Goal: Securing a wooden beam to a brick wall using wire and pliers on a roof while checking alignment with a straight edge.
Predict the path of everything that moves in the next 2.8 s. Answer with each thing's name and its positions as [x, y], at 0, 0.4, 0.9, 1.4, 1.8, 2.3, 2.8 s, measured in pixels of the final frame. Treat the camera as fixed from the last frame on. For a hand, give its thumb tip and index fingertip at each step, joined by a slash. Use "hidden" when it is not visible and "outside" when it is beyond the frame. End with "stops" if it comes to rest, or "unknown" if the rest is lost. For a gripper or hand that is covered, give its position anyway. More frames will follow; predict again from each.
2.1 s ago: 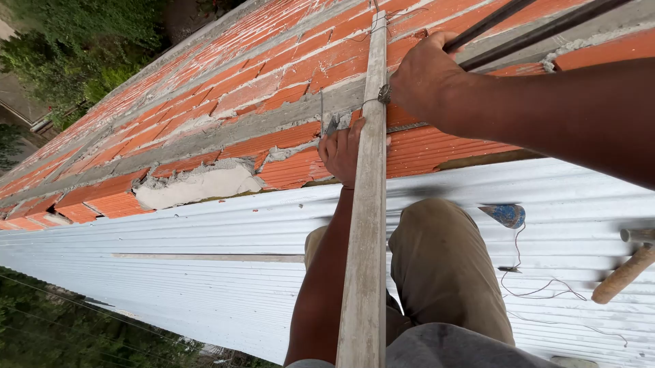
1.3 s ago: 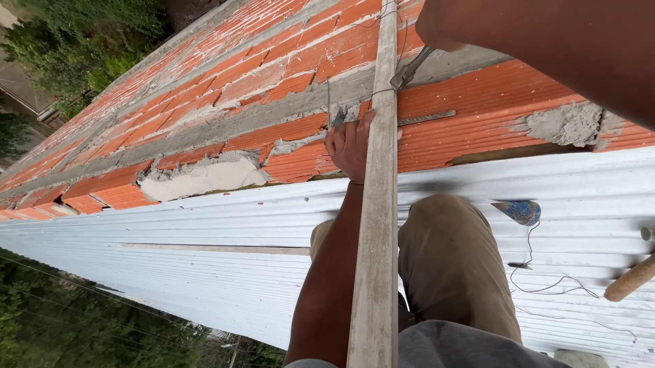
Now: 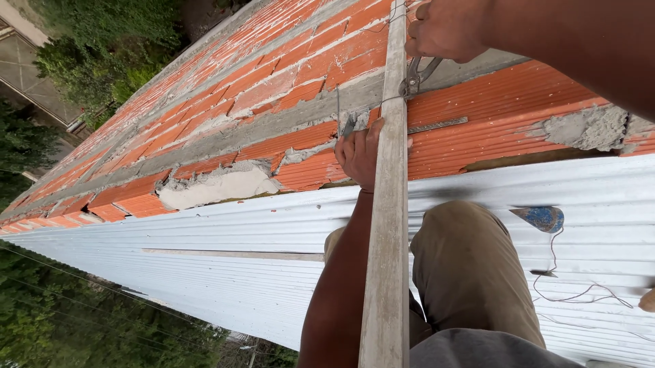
long steel pincer pliers: [422, 67] [420, 73] [475, 32] [465, 31] [461, 41] [431, 71] [485, 41]
left hand: [413, 137]/[381, 121] [412, 137]/[381, 121] [408, 136]/[380, 121] [394, 125]/[381, 114] [408, 138]/[380, 123] stops
right hand: [453, 47]/[419, 44] [435, 52]/[419, 42] [453, 88]/[444, 82] [456, 88]/[443, 81] [464, 76]/[452, 76] [453, 65]/[449, 74] [461, 91]/[444, 84]

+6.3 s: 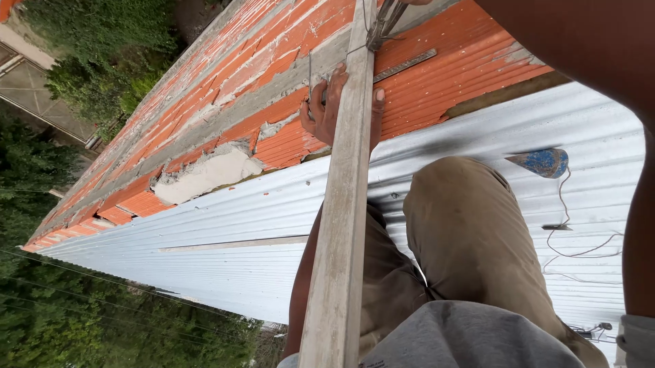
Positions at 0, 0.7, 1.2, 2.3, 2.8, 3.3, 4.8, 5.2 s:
long steel pincer pliers: hidden hidden [378, 38] [384, 23] [406, 22] hidden outside outside
blue plumb bob with string: [542, 163] [542, 163] [542, 163] [542, 163] [542, 163] [542, 163] [526, 307] [580, 261]
square metal plumb line spacer plate: [556, 227] [556, 227] [556, 227] [556, 227] [556, 227] [556, 227] [574, 341] outside
left hand: [387, 89]/[345, 70] [386, 90]/[348, 74] [382, 91]/[344, 74] [389, 91]/[349, 73] [391, 90]/[351, 73] [391, 89]/[344, 71] outside outside

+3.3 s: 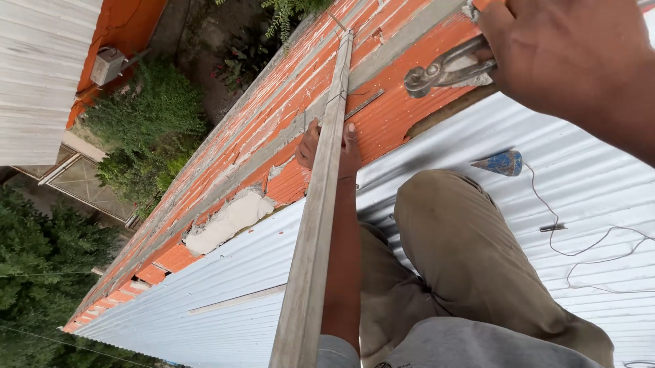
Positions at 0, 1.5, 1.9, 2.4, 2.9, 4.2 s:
blue plumb bob with string: [501, 164] [499, 276] [542, 230] [398, 167] [389, 151] [397, 157]
square metal plumb line spacer plate: [553, 227] [547, 303] outside outside outside outside
left hand: [353, 126]/[318, 120] outside/[495, 359] outside/[530, 351] [363, 255]/[354, 230] [364, 204]/[352, 194] [363, 222]/[355, 189]

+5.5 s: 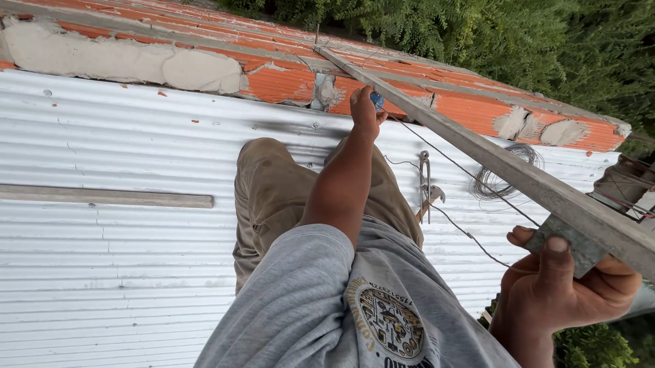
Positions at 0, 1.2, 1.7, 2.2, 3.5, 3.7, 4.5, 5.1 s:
right hand: [560, 240]/[593, 262] [563, 241]/[597, 263] [567, 241]/[596, 262] [563, 240]/[598, 261] [558, 232]/[577, 250] [559, 232]/[576, 255] [559, 233]/[571, 254] [558, 233]/[572, 251]

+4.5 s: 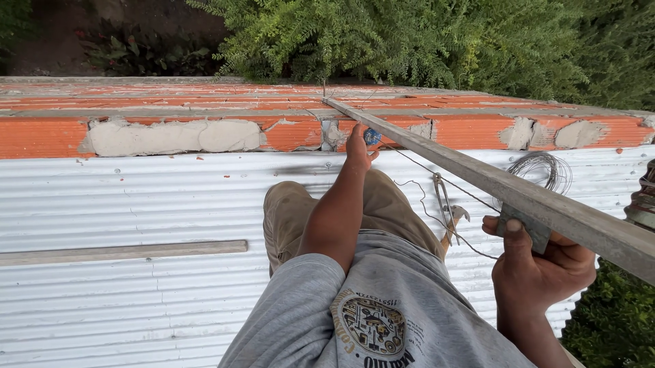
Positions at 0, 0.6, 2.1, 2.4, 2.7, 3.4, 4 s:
blue plumb bob with string: [372, 137] [372, 136] [371, 136] [378, 134] [386, 133] stops
left hand: [358, 123]/[361, 127] [358, 122]/[361, 127] [345, 121]/[343, 127] [278, 137]/[268, 145] [267, 153]/[255, 158] [280, 151]/[268, 151] [282, 152]/[273, 152]
right hand: [517, 217]/[532, 235] [516, 218]/[532, 231] [515, 217]/[530, 231] [513, 216]/[524, 226] [510, 215]/[520, 219] stops

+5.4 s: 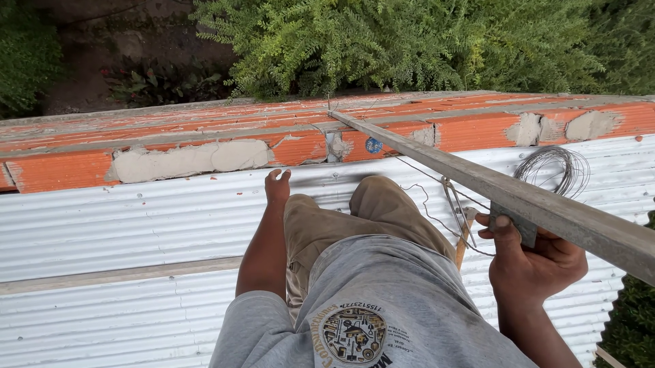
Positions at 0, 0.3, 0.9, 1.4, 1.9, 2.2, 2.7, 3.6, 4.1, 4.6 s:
blue plumb bob with string: [374, 145] [372, 147] [370, 148] [371, 148] [371, 148] [370, 149] [365, 148] [357, 151] stops
right hand: [503, 212]/[515, 221] [503, 213]/[515, 220] [502, 214]/[518, 224] [502, 215]/[516, 225] [503, 214]/[517, 225] [504, 214]/[520, 229] [505, 213]/[525, 227] [506, 215]/[534, 224] stops

